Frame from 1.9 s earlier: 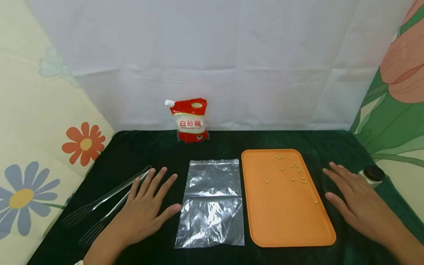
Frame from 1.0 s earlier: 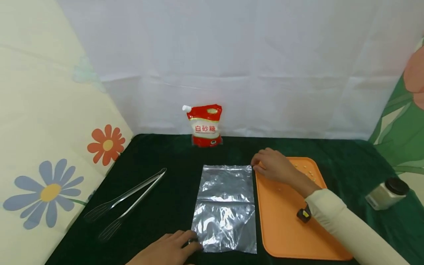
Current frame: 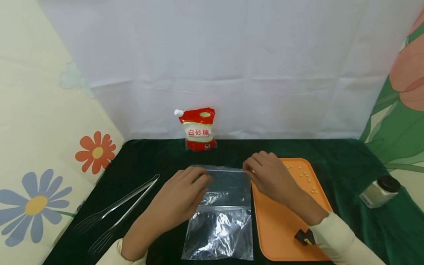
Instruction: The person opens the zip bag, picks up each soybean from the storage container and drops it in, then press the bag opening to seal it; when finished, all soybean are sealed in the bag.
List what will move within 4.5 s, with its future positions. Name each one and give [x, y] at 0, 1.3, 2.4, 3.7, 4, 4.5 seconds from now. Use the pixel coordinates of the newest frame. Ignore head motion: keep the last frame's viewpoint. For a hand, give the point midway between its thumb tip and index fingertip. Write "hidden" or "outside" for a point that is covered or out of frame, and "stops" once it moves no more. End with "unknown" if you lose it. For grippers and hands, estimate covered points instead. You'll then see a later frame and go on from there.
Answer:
clear plastic zip bag: [220, 213] [222, 221] [223, 222] [230, 224] [237, 225] [228, 208]
left hand: [197, 189] [202, 184] [215, 200] [218, 202] [211, 197] [197, 185]
right hand: [232, 171] [230, 181] [229, 182] [227, 191] [226, 193] [230, 188]

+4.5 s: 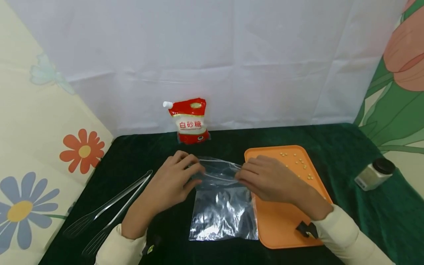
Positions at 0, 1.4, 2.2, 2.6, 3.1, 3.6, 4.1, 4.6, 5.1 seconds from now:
soybean: [300, 160] [300, 160] [297, 151] [252, 155] [240, 159] hidden hidden hidden hidden
soybean: hidden [272, 179] [272, 179] [272, 179] [272, 179] [272, 179] [271, 179] [247, 167] hidden
left hand: [190, 180] [194, 185] [195, 185] stops
right hand: [224, 181] [285, 154] [280, 148] [241, 156] [230, 159] [256, 174] [256, 176] [236, 165] [231, 167]

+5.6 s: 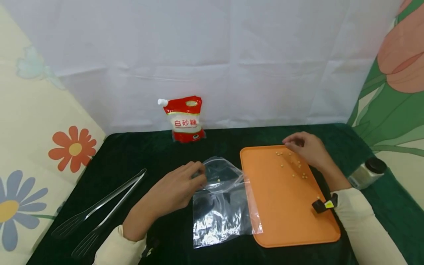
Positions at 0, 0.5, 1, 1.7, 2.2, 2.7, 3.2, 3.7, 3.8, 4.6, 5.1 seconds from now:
soybean: [290, 154] [289, 153] [279, 146] [238, 169] hidden hidden hidden hidden hidden hidden hidden
soybean: [282, 166] [282, 166] [282, 166] [282, 166] [282, 166] [282, 166] [277, 166] [242, 165] [240, 168] hidden hidden
right hand: [269, 144] [275, 153] [265, 147] [226, 168] [232, 159] [268, 162] [261, 163] [231, 164] [228, 166] [266, 166] [277, 173]

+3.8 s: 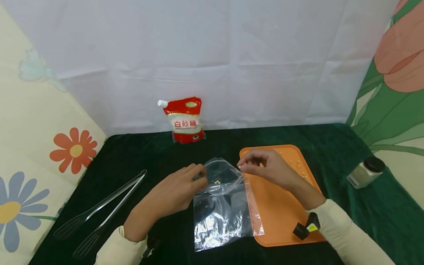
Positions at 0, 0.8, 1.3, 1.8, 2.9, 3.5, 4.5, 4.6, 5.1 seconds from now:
soybean: [293, 175] [293, 175] [292, 174] [267, 163] hidden hidden hidden hidden hidden
soybean: hidden hidden hidden hidden hidden [291, 161] [243, 166] [242, 167] hidden
right hand: [228, 166] [265, 165] [277, 173] [254, 163] [253, 148] [276, 158] [233, 164] stops

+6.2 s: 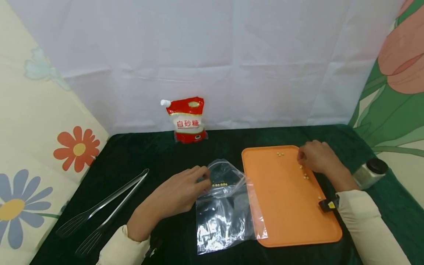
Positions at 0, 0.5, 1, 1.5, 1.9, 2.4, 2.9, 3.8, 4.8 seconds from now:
soybean: [299, 161] [257, 158] [241, 172] hidden hidden hidden hidden hidden hidden
soybean: [301, 167] [301, 167] [301, 167] [301, 167] [301, 167] [301, 166] [267, 156] [238, 171] hidden
right hand: [282, 160] [245, 158] [229, 170] [253, 158] [285, 161] [286, 165] [255, 157] [228, 167] [284, 165]

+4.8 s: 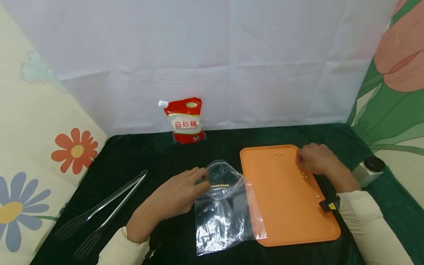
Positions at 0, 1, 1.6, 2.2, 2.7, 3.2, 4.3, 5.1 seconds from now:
soybean: [303, 172] [239, 172] hidden hidden hidden hidden hidden hidden
soybean: [303, 177] [303, 177] [303, 177] [303, 177] [303, 177] hidden [304, 176] [254, 168]
soybean: [306, 177] [306, 177] [306, 177] [306, 177] [305, 174] [246, 167] hidden hidden
right hand: [283, 164] [228, 172] [238, 158] [288, 168] [284, 167] [236, 166] [286, 173] [242, 168]

